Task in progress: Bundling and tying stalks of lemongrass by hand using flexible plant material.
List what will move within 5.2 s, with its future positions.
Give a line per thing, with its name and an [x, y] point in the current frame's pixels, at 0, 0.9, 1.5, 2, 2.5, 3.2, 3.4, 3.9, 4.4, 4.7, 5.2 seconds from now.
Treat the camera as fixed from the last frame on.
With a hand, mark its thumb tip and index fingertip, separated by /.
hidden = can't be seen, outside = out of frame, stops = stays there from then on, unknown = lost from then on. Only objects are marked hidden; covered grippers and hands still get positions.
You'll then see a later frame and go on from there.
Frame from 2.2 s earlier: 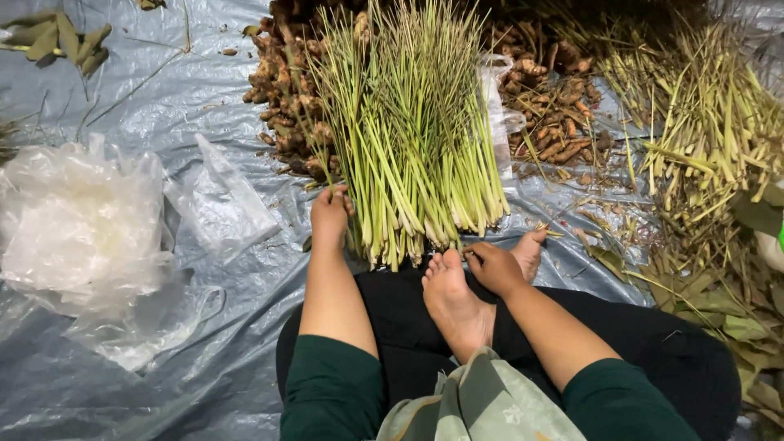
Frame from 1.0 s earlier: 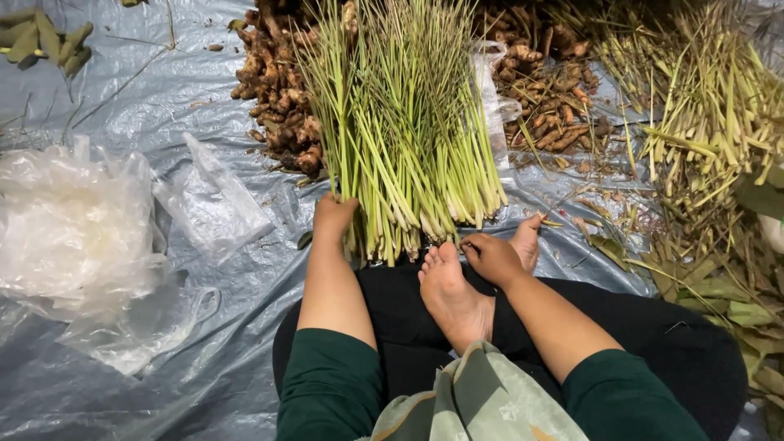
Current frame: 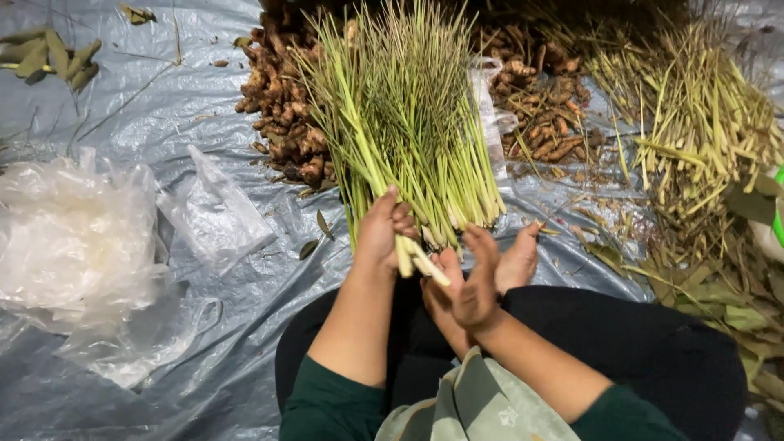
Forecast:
lemongrass bundle: [371, 165] [425, 170] [343, 222] [349, 198] [274, 301] [308, 208] [314, 207] [303, 210] [338, 218] [330, 209] [298, 208]
single lemongrass stalk: hidden hidden hidden hidden hidden [345, 205] [347, 208] [342, 206] [385, 194] [397, 194] [377, 214]
left hand: [388, 184]/[389, 200] [464, 221]/[472, 231] [378, 221]/[406, 254] [380, 264]/[346, 227] [345, 238]/[339, 238] [317, 198]/[320, 196] [319, 198]/[322, 194] [312, 200]/[317, 196] [392, 233]/[367, 203] [377, 231]/[354, 213] [300, 218]/[325, 205]
right hand: [434, 261]/[466, 231] [454, 254]/[452, 229] [497, 246]/[456, 237] [395, 176]/[404, 184] [327, 213]/[334, 208] [355, 252]/[364, 255] [355, 249]/[363, 250] [343, 237]/[348, 242] [379, 203]/[369, 202] [372, 210]/[368, 211] [369, 222]/[366, 216]

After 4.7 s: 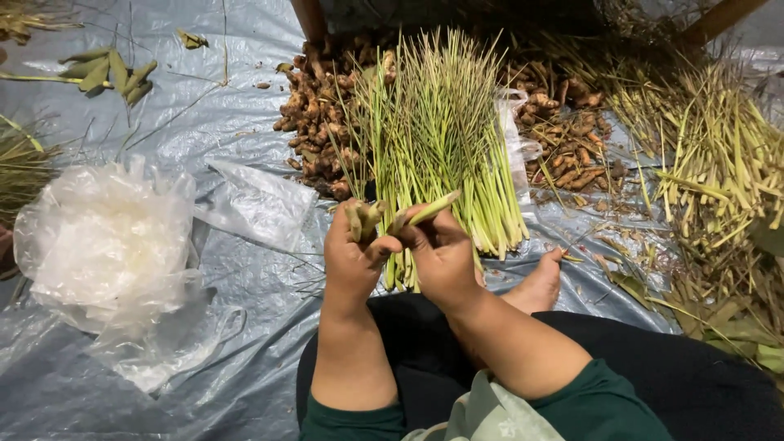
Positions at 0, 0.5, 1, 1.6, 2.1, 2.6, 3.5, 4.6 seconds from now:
lemongrass bundle: [361, 222] [331, 220] [365, 234] [399, 311] [337, 390] outside outside outside
single lemongrass stalk: [426, 212] [406, 230] hidden hidden hidden hidden hidden hidden
left hand: [407, 246]/[383, 228] [334, 229]/[355, 218] [397, 233]/[382, 238] [439, 328]/[418, 326] [460, 362]/[449, 360] outside/[491, 423] outside outside
right hand: [401, 225]/[397, 226] [398, 237]/[395, 231] [378, 246]/[382, 244] [403, 307]/[404, 290] [615, 434]/[522, 309] outside outside [615, 399]/[603, 337]

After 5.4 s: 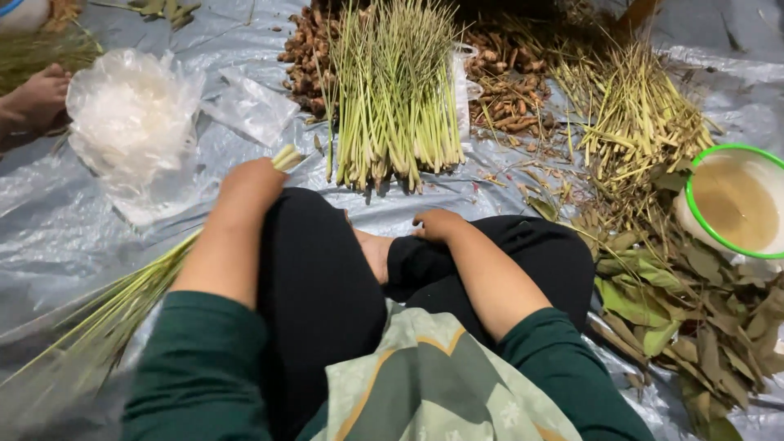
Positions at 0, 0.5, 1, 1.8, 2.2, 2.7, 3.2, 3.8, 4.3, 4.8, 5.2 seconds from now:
lemongrass bundle: [165, 269] [267, 245] [286, 266] [357, 126] [442, 205] [428, 194] [422, 182] [420, 199] [414, 204] [390, 221] [314, 273]
single lemongrass stalk: hidden hidden hidden [429, 219] [400, 228] hidden hidden hidden hidden hidden hidden
left hand: [281, 176]/[271, 181] [341, 198]/[327, 202] [346, 229]/[334, 226] [372, 141]/[362, 151] [442, 193]/[440, 224] [427, 206]/[413, 218] [415, 190]/[406, 202] [417, 213]/[410, 203] [411, 226]/[399, 217] [391, 234]/[378, 230] [388, 262]/[376, 252]
right hand: [415, 231]/[415, 224] [378, 204]/[378, 195] [379, 185]/[385, 182] [505, 212]/[506, 210] [487, 190]/[479, 189] [448, 185]/[445, 181] [441, 179]/[443, 174] [439, 169]/[425, 189] [428, 172]/[406, 165] [388, 199]/[394, 210] [394, 230]/[394, 234]

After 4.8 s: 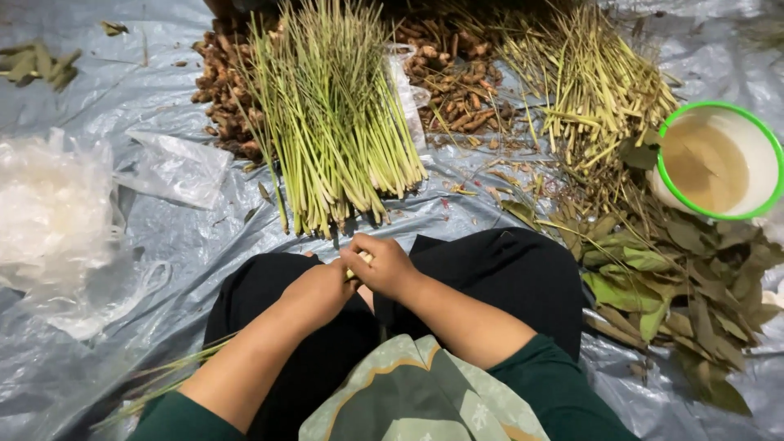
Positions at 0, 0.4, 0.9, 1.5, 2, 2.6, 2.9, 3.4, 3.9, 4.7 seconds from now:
lemongrass bundle: [350, 272] [278, 350] [226, 250] [124, 226] [131, 211] [143, 226] [279, 194] [365, 202] [281, 222] [283, 286]
single lemongrass stalk: hidden hidden hidden hidden hidden hidden [345, 222] [367, 217] hidden hidden
left hand: [355, 285]/[342, 279] [361, 309]/[345, 302] [291, 221]/[288, 226] [112, 308]/[102, 285] [116, 281]/[114, 260] [143, 265]/[139, 251] [318, 225]/[297, 191] [375, 236]/[366, 198] [379, 232]/[369, 209] [378, 248]/[363, 249]
right hand: [341, 252]/[352, 260] [358, 277]/[360, 280] [421, 218]/[406, 202] [333, 228]/[335, 227] [316, 214]/[320, 215] [291, 214]/[296, 217] [349, 224]/[353, 221] [360, 225]/[368, 220] [369, 260]/[383, 181] [404, 215]/[390, 209]

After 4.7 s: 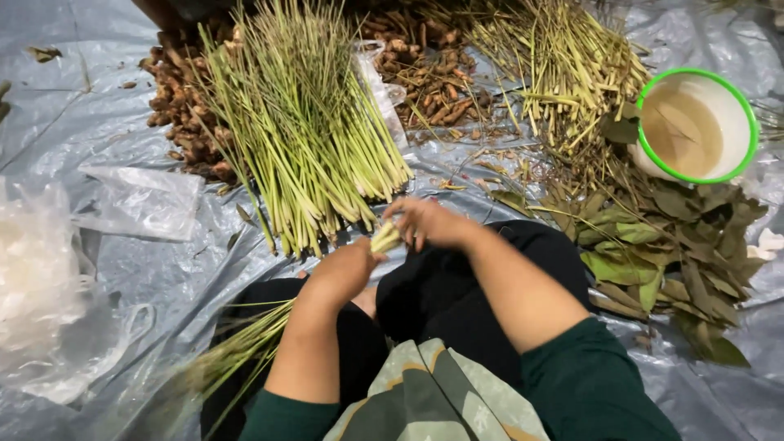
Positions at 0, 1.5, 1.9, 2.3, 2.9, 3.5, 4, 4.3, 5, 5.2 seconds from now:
lemongrass bundle: [292, 314] [274, 309] [275, 308] [275, 310] [280, 309] [284, 314] [287, 311] [279, 315] [264, 318] [269, 315]
left hand: [383, 259]/[368, 261] [368, 254]/[365, 250] [360, 253]/[364, 237] [362, 252]/[365, 238] [371, 259]/[369, 251] [377, 268]/[371, 266] [380, 271]/[367, 262] [375, 271]/[357, 237] [349, 240]/[335, 244] [353, 244]/[338, 249]
right hand: [404, 220]/[388, 215] [378, 247]/[382, 242] [394, 220]/[397, 221] [388, 229]/[380, 224] [412, 214]/[410, 226] [385, 271]/[375, 217] [378, 265]/[381, 212] [381, 259]/[389, 217] [365, 267]/[370, 263] [403, 234]/[403, 246]

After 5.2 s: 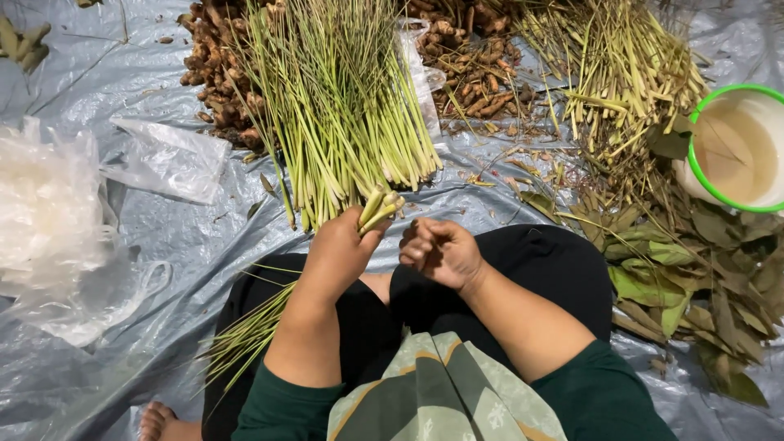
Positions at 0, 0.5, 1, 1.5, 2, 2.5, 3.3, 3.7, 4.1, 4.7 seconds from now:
lemongrass bundle: [294, 289] [314, 284] [314, 277] [316, 225] [313, 150] [341, 166] [303, 180] [296, 201] [291, 209] outside
left hand: [384, 228]/[368, 231] [404, 248]/[393, 234] [397, 253]/[393, 243] [393, 264]/[407, 233] [361, 196]/[324, 182] [357, 188]/[372, 214] [319, 183]/[340, 214] [299, 194]/[321, 218] [274, 185]/[287, 199] [298, 164]/[306, 140]
right hand: [434, 224]/[432, 236] [468, 224]/[429, 196] [415, 237]/[416, 214] [415, 276]/[414, 277] [396, 251]/[390, 237] [384, 247]/[384, 257] [378, 260]/[373, 256] [376, 274]/[369, 248] [393, 270]/[381, 245] [396, 16]/outside

